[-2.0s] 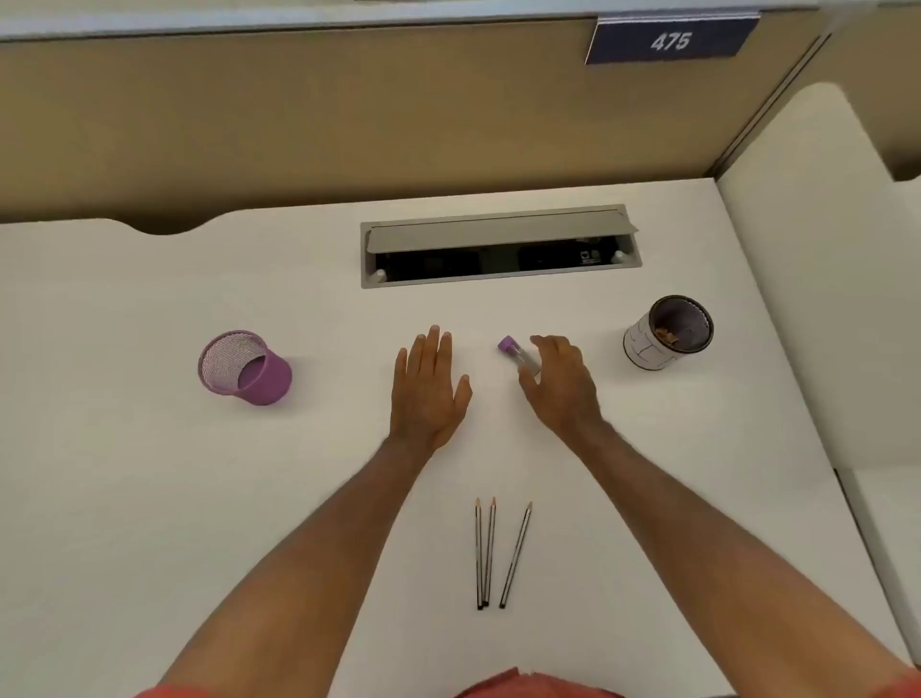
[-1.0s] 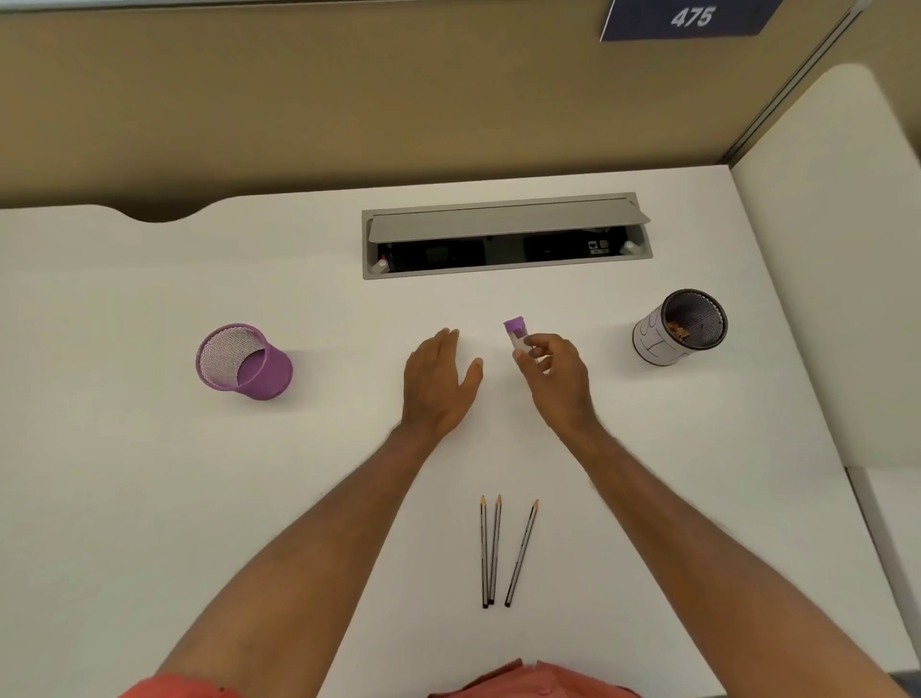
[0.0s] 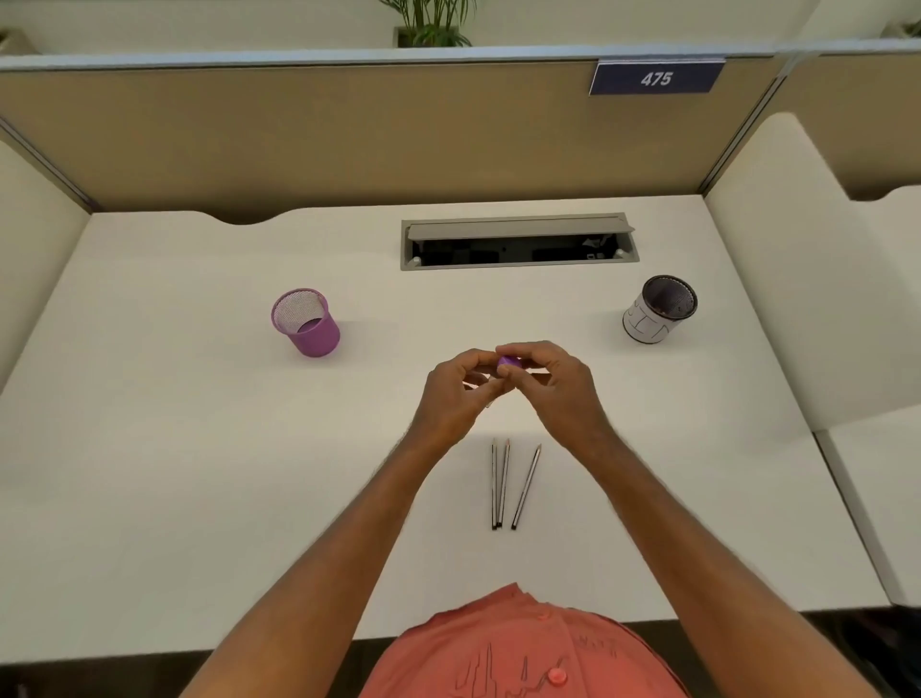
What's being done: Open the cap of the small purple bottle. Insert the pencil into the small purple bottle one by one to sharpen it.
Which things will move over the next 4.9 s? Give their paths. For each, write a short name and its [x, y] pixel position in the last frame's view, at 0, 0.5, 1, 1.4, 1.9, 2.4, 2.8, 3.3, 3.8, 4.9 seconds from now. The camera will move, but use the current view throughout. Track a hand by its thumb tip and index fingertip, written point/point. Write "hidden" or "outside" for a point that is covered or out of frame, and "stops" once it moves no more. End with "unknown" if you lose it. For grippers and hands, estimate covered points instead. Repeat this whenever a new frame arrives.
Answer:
small purple-capped sharpener bottle: [499, 368] [490, 403] [472, 427] [468, 431] [460, 410] [473, 419] [483, 422] [495, 427] [496, 418] [505, 423]
black and silver striped pencil: [527, 488] [527, 488] [527, 487] [537, 482] [536, 412] [540, 421] [539, 423] [551, 431] [549, 418] [555, 424]
left hand: [513, 374]/[512, 360] [499, 417]/[498, 395] [484, 442]/[481, 422] [477, 446]/[479, 426] [470, 423]/[472, 401] [475, 434]/[479, 410] [485, 430]/[490, 410] [492, 434]/[498, 413] [493, 425]/[498, 404] [499, 432]/[503, 410]
right hand: [505, 368]/[500, 350] [512, 369]/[500, 371] [528, 463]/[547, 478] [534, 467]/[546, 477] [523, 412]/[516, 402] [526, 428]/[528, 416] [528, 428]/[534, 425] [529, 422]/[535, 447] [528, 425]/[540, 425] [521, 415]/[534, 444]

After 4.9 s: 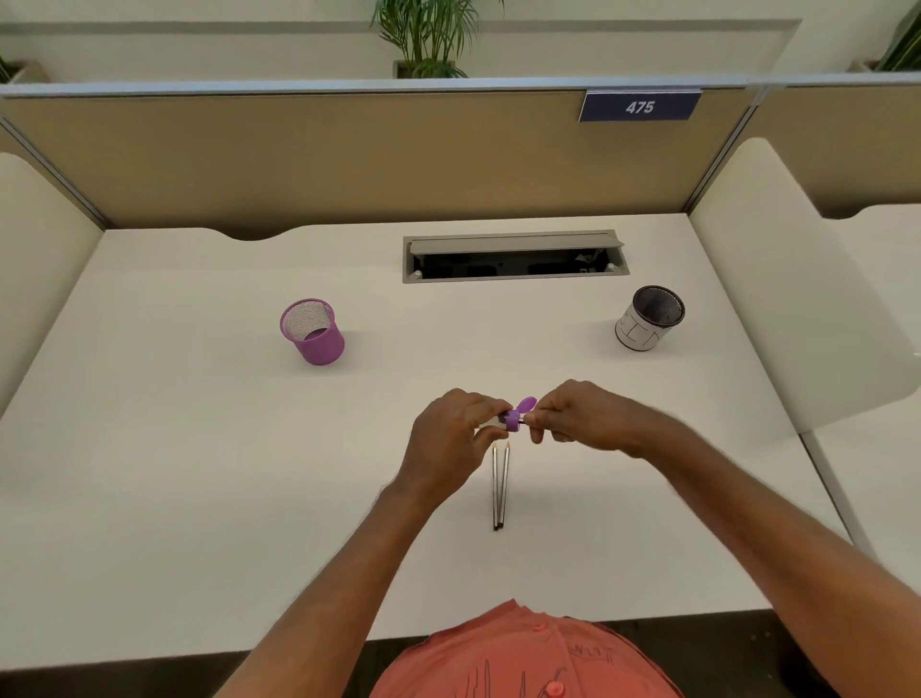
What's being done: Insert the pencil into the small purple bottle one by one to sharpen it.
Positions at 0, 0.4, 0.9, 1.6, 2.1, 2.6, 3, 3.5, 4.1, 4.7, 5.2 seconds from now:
right hand: [522, 411]/[535, 438] [538, 419]/[550, 418] [532, 425]/[547, 436] [524, 418]/[536, 433] [531, 419]/[545, 440] [547, 419]/[559, 421] [529, 417]/[543, 435] [537, 415]/[550, 433] [543, 418]/[558, 423] [550, 418]/[560, 419] [531, 423]/[542, 433]

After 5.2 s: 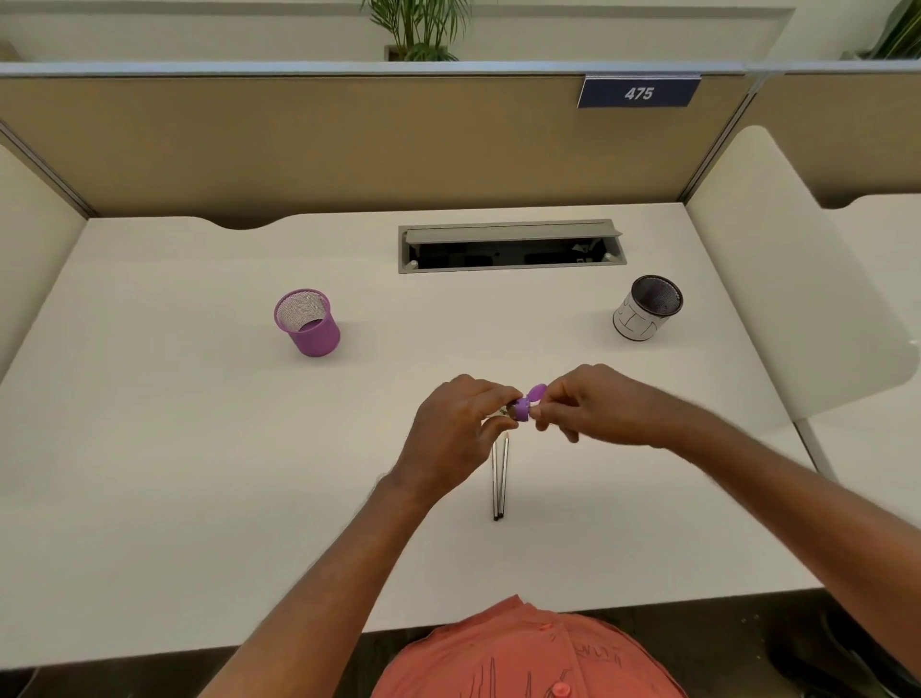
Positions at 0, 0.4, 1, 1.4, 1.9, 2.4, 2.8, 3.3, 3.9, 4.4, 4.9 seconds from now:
small purple-capped sharpener bottle: [514, 410] [517, 409] [519, 413] [514, 409] [527, 415] [517, 415] [522, 414] [526, 416] [495, 399] [486, 406] [478, 415]
black and silver striped pencil: [560, 410] [560, 409] [568, 415] [562, 410] [582, 418] [566, 415] [573, 415] [592, 424] [601, 418] [553, 455] [545, 469]
left hand: [512, 420]/[517, 399] [514, 419]/[518, 401] [515, 421]/[518, 400] [510, 417]/[512, 400] [519, 423]/[521, 403] [512, 424]/[515, 401] [515, 422]/[517, 400] [520, 420]/[521, 402] [496, 410]/[499, 385] [497, 416]/[496, 395] [490, 425]/[489, 403]
right hand: [533, 413]/[545, 423] [545, 414]/[555, 417] [543, 422]/[559, 420] [537, 409]/[555, 426] [543, 405]/[556, 438] [545, 418]/[563, 425] [543, 409]/[558, 436] [545, 409]/[559, 440] [565, 401]/[559, 425] [549, 447]/[550, 439] [542, 461]/[547, 458]

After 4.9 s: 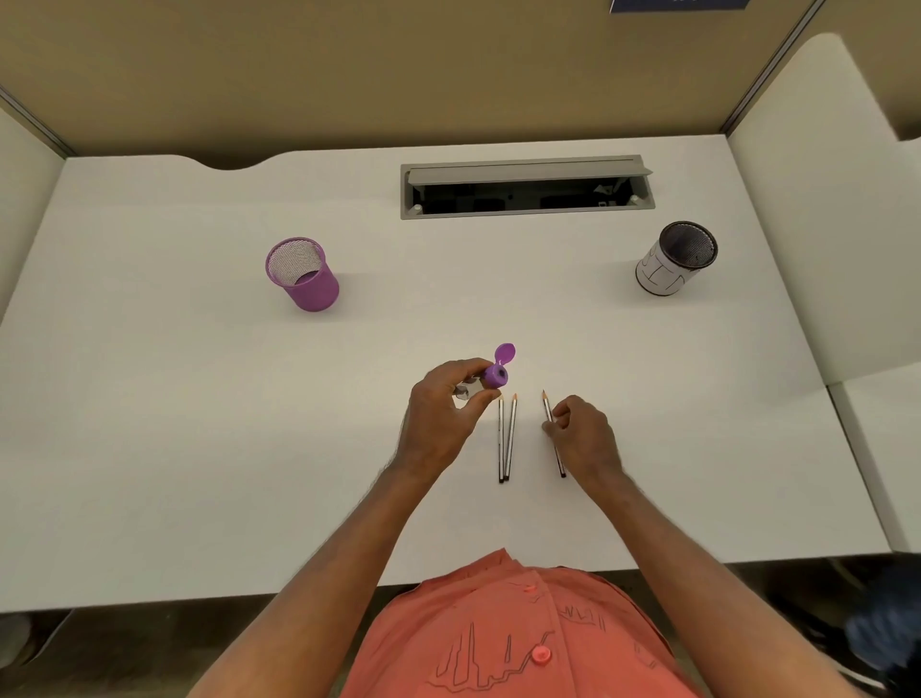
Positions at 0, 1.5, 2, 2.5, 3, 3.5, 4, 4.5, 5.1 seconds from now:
small purple-capped sharpener bottle: [484, 380] [491, 362] [507, 367] [512, 368] [514, 365] [519, 371] [527, 385] stops
black and silver striped pencil: [511, 438] [566, 361] [563, 357] [564, 363] [564, 363] [574, 375] [582, 389] [579, 380] [577, 379]
left hand: [496, 390]/[495, 368] [498, 374]/[501, 348] [510, 383]/[514, 357] [513, 382]/[515, 359] [510, 377]/[517, 353] [516, 383]/[522, 358] [523, 399]/[527, 376] [522, 394]/[526, 370] [521, 392]/[527, 369]
right hand: [551, 424]/[557, 421] [565, 366]/[556, 354] [572, 360]/[559, 363] [542, 355]/[555, 376] [571, 361]/[574, 371] [549, 376]/[556, 376] [543, 373]/[556, 401] [558, 378]/[574, 381] [569, 374]/[578, 379]

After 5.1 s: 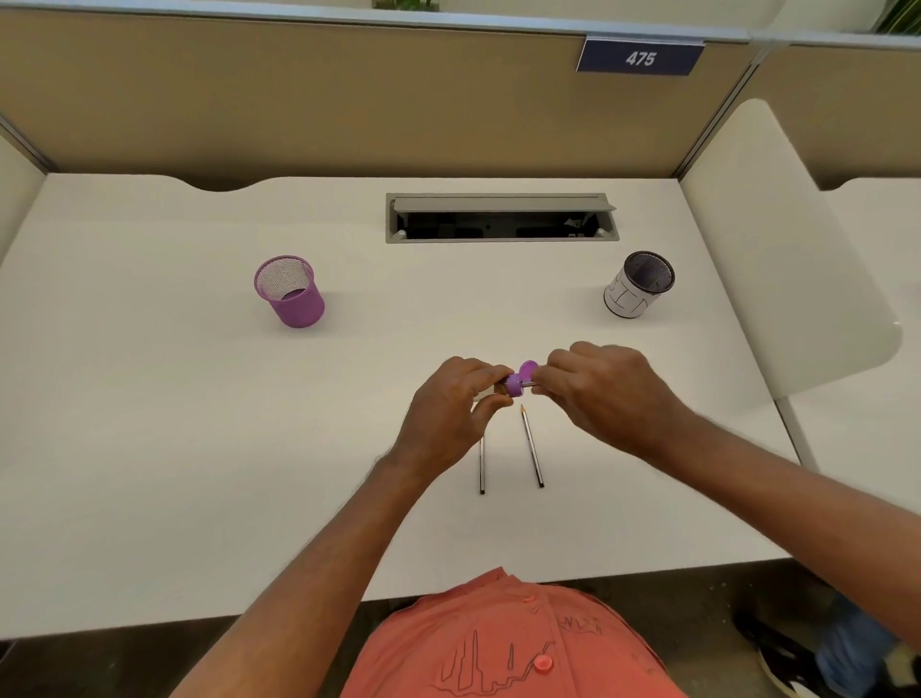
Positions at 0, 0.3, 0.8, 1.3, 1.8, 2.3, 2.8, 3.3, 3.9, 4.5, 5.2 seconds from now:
small purple-capped sharpener bottle: [507, 386] [507, 389] [511, 387] [510, 386] [510, 380] [511, 379] [514, 384] [517, 388] [484, 374] [481, 376] [468, 380]
black and silver striped pencil: [555, 381] [556, 387] [557, 384] [563, 385] [559, 378] [561, 377] [569, 384] [583, 386] [587, 383] [534, 435] [532, 444]
left hand: [504, 397]/[509, 376] [503, 403]/[507, 379] [509, 399]/[514, 378] [508, 397]/[512, 376] [507, 393]/[510, 371] [510, 393]/[515, 371] [509, 395]/[511, 372] [514, 399]/[516, 374] [489, 386]/[490, 362] [491, 388]/[490, 364] [477, 393]/[476, 369]
right hand: [547, 380]/[556, 385] [528, 382]/[538, 407] [549, 382]/[557, 386] [532, 394]/[549, 393] [533, 379]/[544, 396] [556, 378]/[558, 383] [537, 377]/[547, 404] [542, 378]/[549, 410] [555, 366]/[551, 393] [526, 426]/[528, 420] [517, 437]/[525, 432]

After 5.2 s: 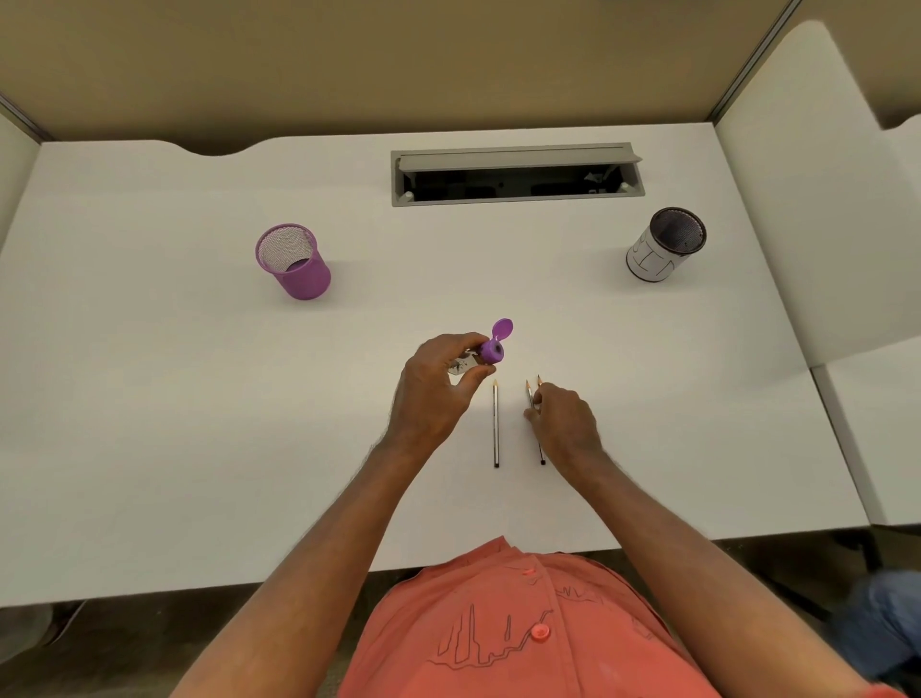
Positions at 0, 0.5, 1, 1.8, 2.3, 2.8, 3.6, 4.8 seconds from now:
small purple-capped sharpener bottle: [479, 355] [473, 354] [470, 351] [479, 348] [493, 362] [500, 362] [507, 362] [513, 354]
black and silver striped pencil: [497, 425] [495, 424] [498, 418] [553, 351] [549, 359] [551, 363] [555, 360] [562, 350]
left hand: [489, 368]/[488, 343] [483, 366]/[480, 341] [478, 364]/[477, 340] [484, 362]/[488, 338] [493, 376]/[500, 353] [496, 376]/[499, 350] [503, 376]/[507, 350] [506, 364]/[512, 342]
right hand: [533, 409]/[540, 405] [493, 411]/[507, 408] [499, 419]/[503, 409] [559, 362]/[537, 336] [545, 352]/[548, 355] [524, 349]/[548, 376] [531, 361]/[545, 373] [531, 341]/[544, 370]

